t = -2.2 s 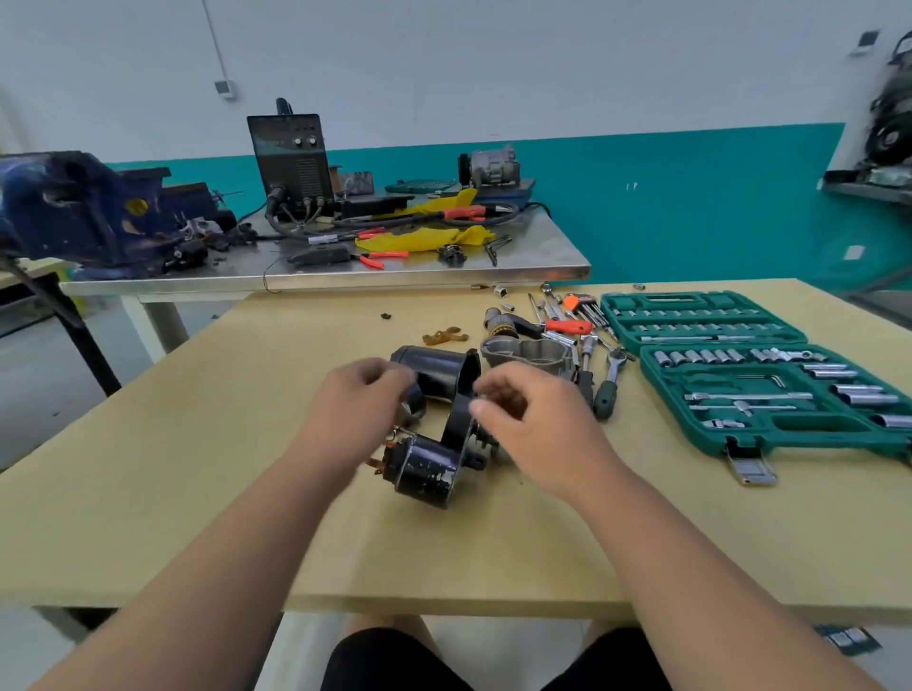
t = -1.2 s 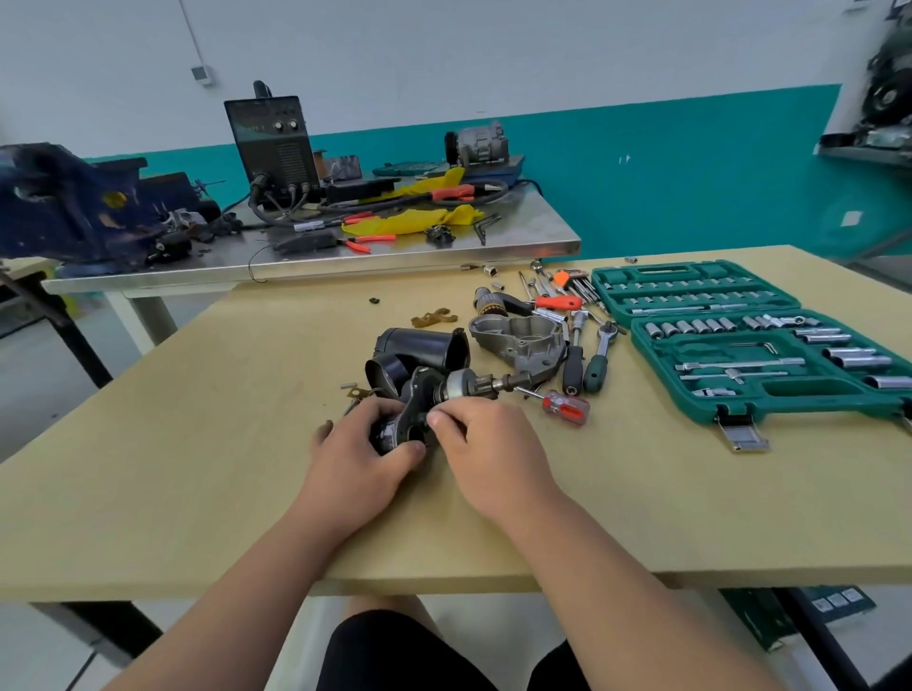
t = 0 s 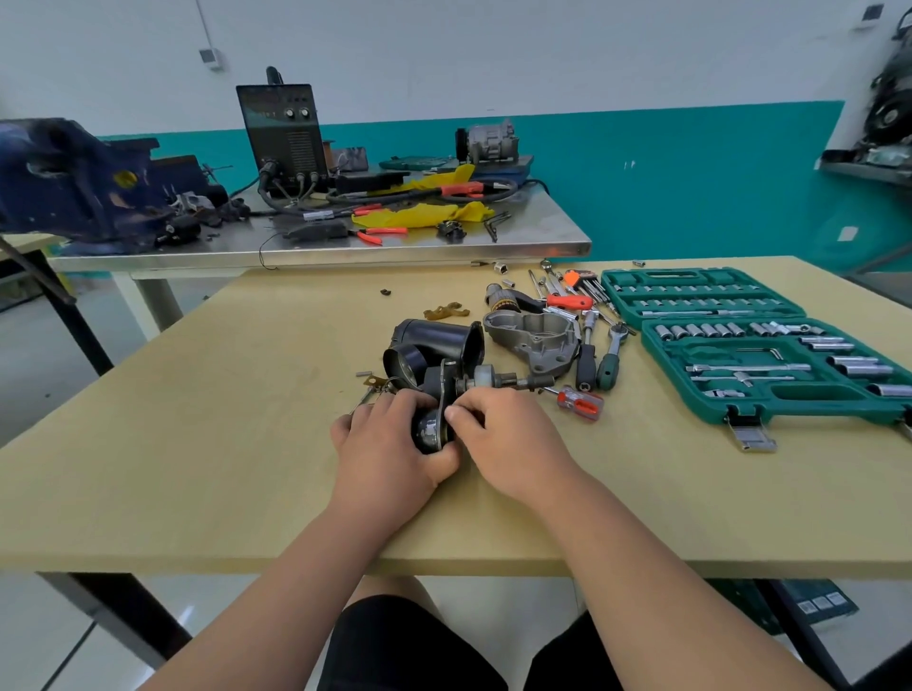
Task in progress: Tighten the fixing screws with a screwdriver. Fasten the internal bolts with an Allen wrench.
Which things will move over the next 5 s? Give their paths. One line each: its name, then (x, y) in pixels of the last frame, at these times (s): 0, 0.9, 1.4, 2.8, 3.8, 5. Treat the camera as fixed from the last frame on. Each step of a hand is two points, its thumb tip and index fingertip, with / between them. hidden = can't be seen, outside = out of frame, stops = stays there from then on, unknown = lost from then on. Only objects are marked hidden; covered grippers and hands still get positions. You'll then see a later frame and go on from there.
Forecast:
starter motor drive assembly with solenoid: (447, 395) (439, 394) (437, 391) (453, 404) (448, 406) (435, 425)
left hand: (456, 435)/(434, 399) (454, 430)/(431, 400) (436, 415)/(424, 404) (408, 422)/(427, 394) (409, 424)/(425, 393) (455, 453)/(449, 405)
right hand: (450, 405)/(444, 418) (446, 396)/(440, 401) (547, 321)/(534, 334) (529, 351)/(521, 341) (563, 390)/(540, 389) (450, 398)/(438, 400)

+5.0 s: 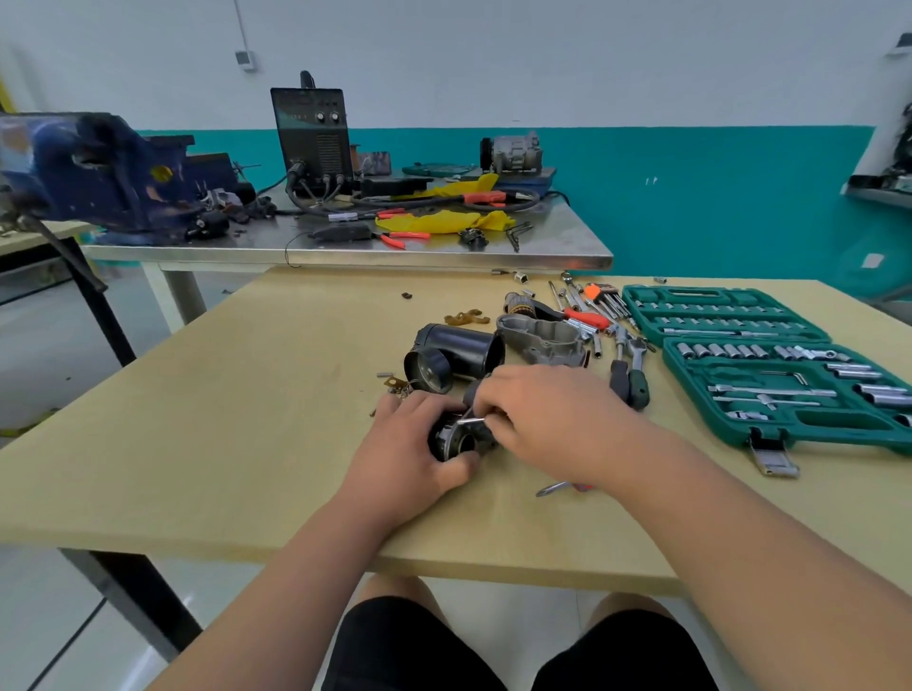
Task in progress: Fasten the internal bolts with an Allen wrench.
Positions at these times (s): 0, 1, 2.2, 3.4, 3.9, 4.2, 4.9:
starter motor drive assembly with solenoid: (459, 429) (476, 412) (476, 397) (468, 387) (468, 388) stops
silver Allen wrench: (472, 420) (491, 434) (530, 432) (517, 422) (522, 416) (522, 423) (510, 422)
left hand: (477, 458)/(471, 410) (479, 456)/(461, 405) (472, 437)/(470, 432) (474, 422)/(463, 417) (466, 419)/(458, 423) (470, 423)/(460, 424) (469, 422)/(453, 416)
right hand: (476, 403)/(463, 405) (499, 428)/(496, 427) (548, 431)/(537, 437) (554, 424)/(545, 425) (563, 415)/(547, 405) (553, 410)/(539, 419) (552, 424)/(546, 435)

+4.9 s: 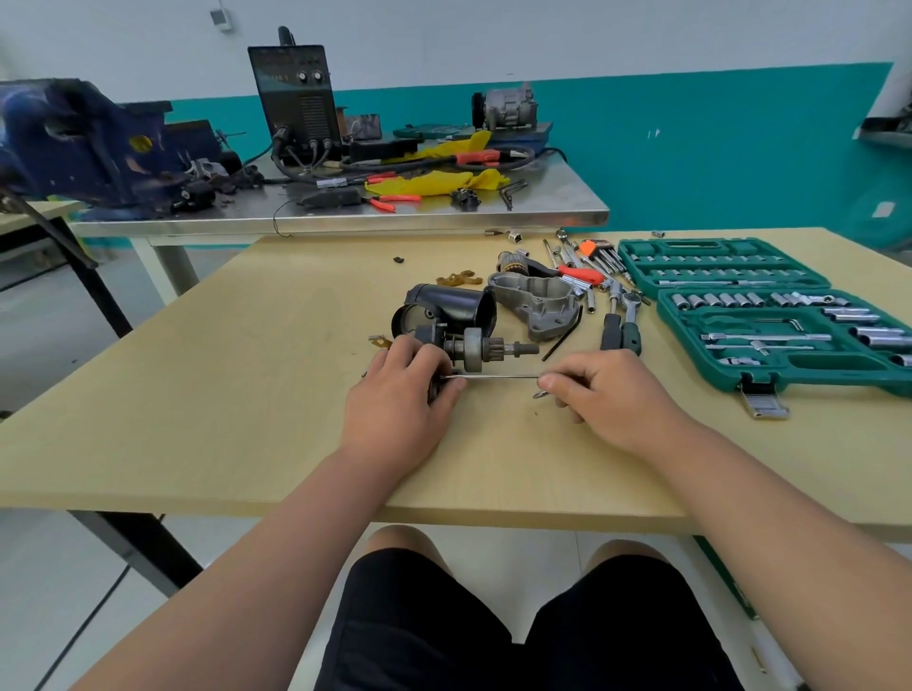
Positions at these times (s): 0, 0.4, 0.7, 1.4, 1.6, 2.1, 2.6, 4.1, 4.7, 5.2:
left hand: (457, 377)/(442, 373) (454, 385)/(442, 382) (451, 385)/(444, 380) (457, 391)/(445, 383) (454, 396)/(444, 382) (451, 389)/(444, 385) (452, 387)/(442, 384) (449, 392)/(440, 384) stops
right hand: (541, 377)/(535, 387) (534, 376)/(547, 404) (549, 396)/(528, 378) (541, 398)/(532, 405) (539, 389)/(534, 400) (532, 379)/(535, 391) (543, 389)/(549, 376) (533, 416)/(536, 395) (526, 384)/(532, 412) (530, 401)/(532, 373)

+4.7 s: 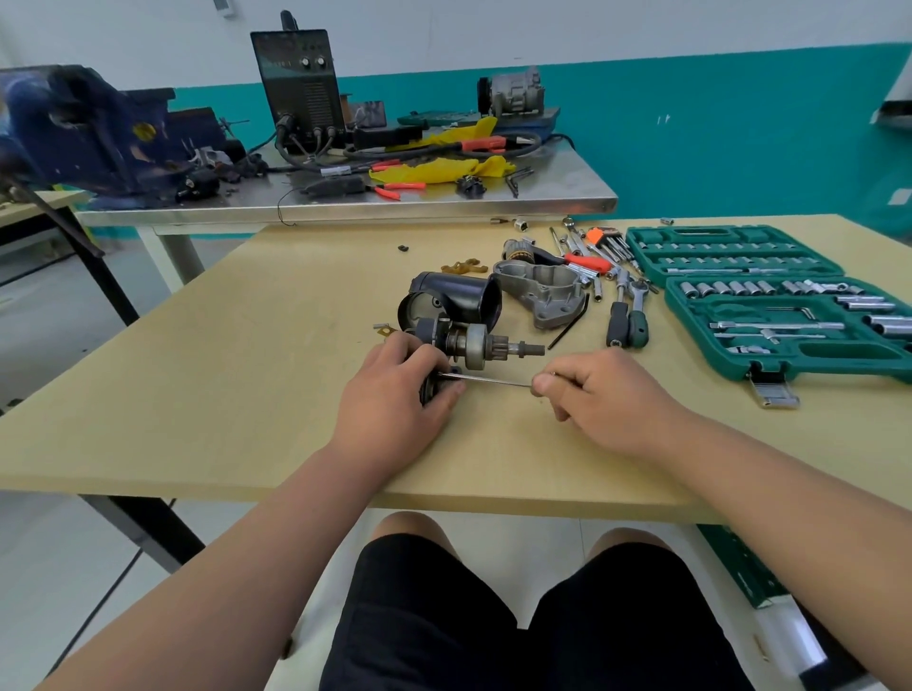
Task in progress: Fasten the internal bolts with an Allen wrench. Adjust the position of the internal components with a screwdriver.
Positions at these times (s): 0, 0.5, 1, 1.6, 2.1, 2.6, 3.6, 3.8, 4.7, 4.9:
starter motor drive assembly with solenoid: (453, 342) (453, 346) (452, 346) (450, 346) (446, 347) (439, 359) (467, 366) (471, 376) (485, 334) (483, 336)
silver Allen wrench: (496, 380) (504, 376) (503, 374) (495, 385) (486, 388) (491, 372) (550, 349) (562, 423) (499, 266) (531, 261)
left hand: (455, 386)/(442, 373) (451, 381)/(441, 379) (450, 382)/(443, 379) (452, 385)/(439, 375) (450, 390)/(439, 374) (438, 392)/(429, 339) (436, 333)/(445, 343) (464, 318)/(442, 331) (471, 306)/(468, 281) (456, 324)/(448, 273)
right hand: (532, 372)/(538, 400) (536, 389)/(537, 361) (534, 363)/(549, 345) (531, 388)/(550, 382) (517, 396)/(534, 424) (526, 384)/(545, 415) (550, 296)/(531, 310) (522, 352)/(513, 378) (481, 282)/(484, 301) (531, 267)/(522, 288)

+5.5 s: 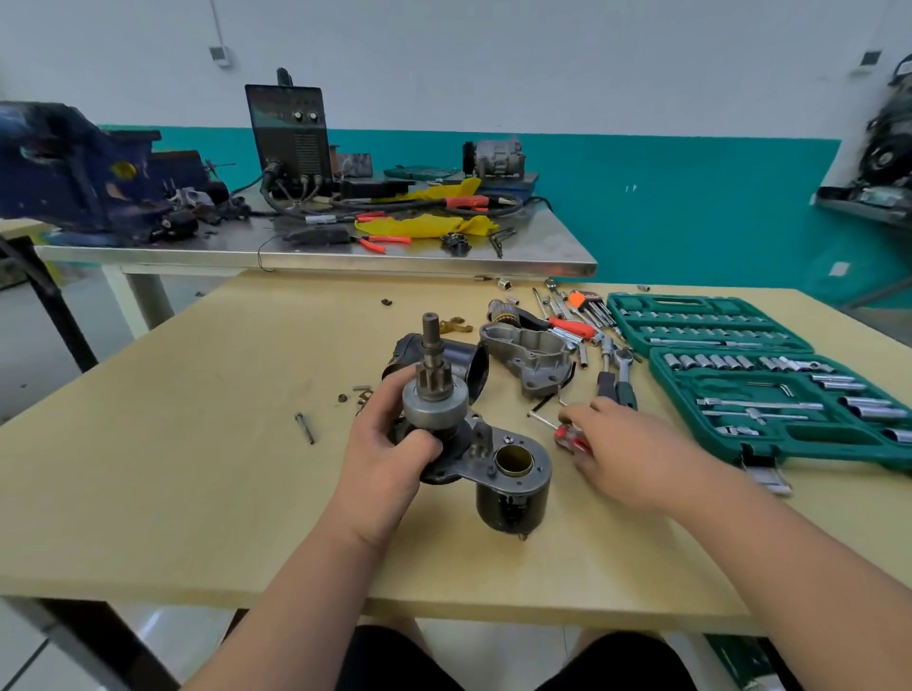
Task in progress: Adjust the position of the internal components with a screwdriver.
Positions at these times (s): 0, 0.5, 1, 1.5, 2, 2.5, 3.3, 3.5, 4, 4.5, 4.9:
starter motor drive assembly with solenoid: (467, 446) (469, 450) (468, 454) (469, 455) (470, 450) (472, 450) (496, 436) (492, 431) (477, 433) (496, 422) (502, 424)
silver Allen wrench: (546, 422) (546, 422) (546, 422) (546, 422) (546, 422) (546, 422) (546, 422) (546, 422) (556, 408) (550, 417) (534, 390)
stubby screwdriver with red and clear handle: (573, 437) (537, 386) (522, 386) (516, 396) (491, 405) (500, 374) (542, 375) (601, 397) (596, 484) stops
left hand: (434, 446)/(450, 378) (455, 421)/(460, 380) (454, 423)/(459, 385) (453, 421)/(456, 384) (454, 418)/(456, 383) (457, 410)/(464, 377) (500, 392)/(496, 362) (496, 374)/(489, 369) (462, 369)/(457, 385) (497, 359)/(486, 369) (499, 373)/(484, 358)
right hand: (561, 445)/(553, 412) (531, 353)/(511, 370) (509, 346)/(498, 369) (494, 350)/(511, 372) (450, 342)/(483, 349) (463, 381)/(479, 352) (534, 343)/(506, 325) (584, 363)/(573, 373) (569, 412)/(578, 418) (565, 405)/(574, 408) (528, 376)/(517, 390)

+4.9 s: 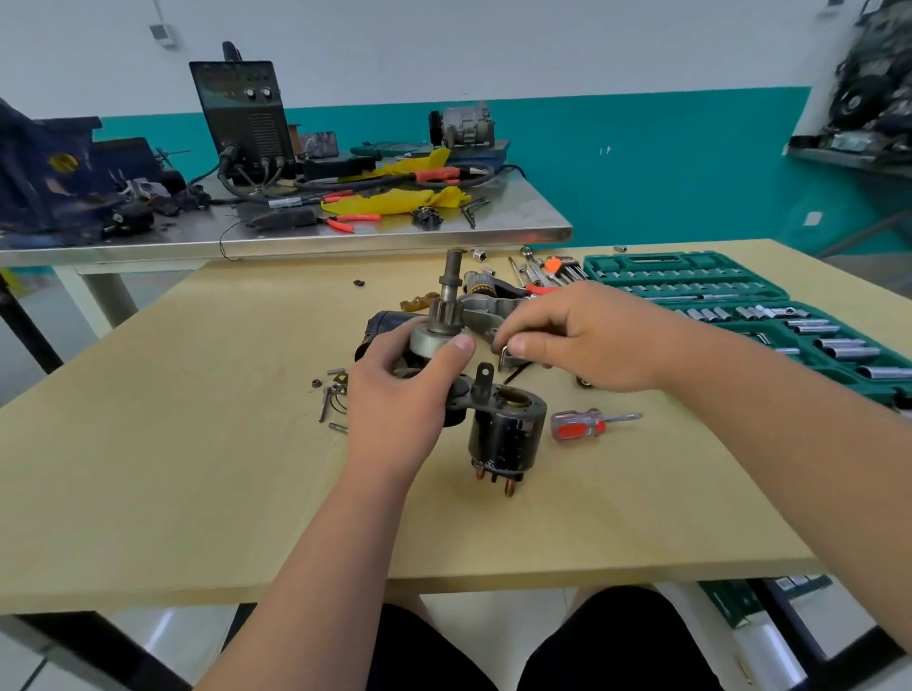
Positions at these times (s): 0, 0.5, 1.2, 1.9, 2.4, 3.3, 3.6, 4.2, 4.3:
starter motor drive assembly with solenoid: (476, 393) (478, 403) (472, 409) (476, 414) (474, 409) (496, 396) stops
silver Allen wrench: (504, 355) (505, 407) hidden hidden hidden (529, 369) (534, 378) stops
left hand: (468, 340)/(453, 327) (466, 358)/(462, 322) (464, 357)/(463, 325) (477, 358)/(462, 320) (476, 354)/(474, 326) (498, 345)/(460, 306) stops
right hand: (499, 341)/(487, 355) (500, 392)/(497, 402) (481, 395)/(464, 406) (493, 410)/(492, 418) (491, 413)/(498, 424) (542, 250)/(529, 273) (552, 257)/(537, 277) (562, 255)/(547, 274) (559, 259)/(541, 269)

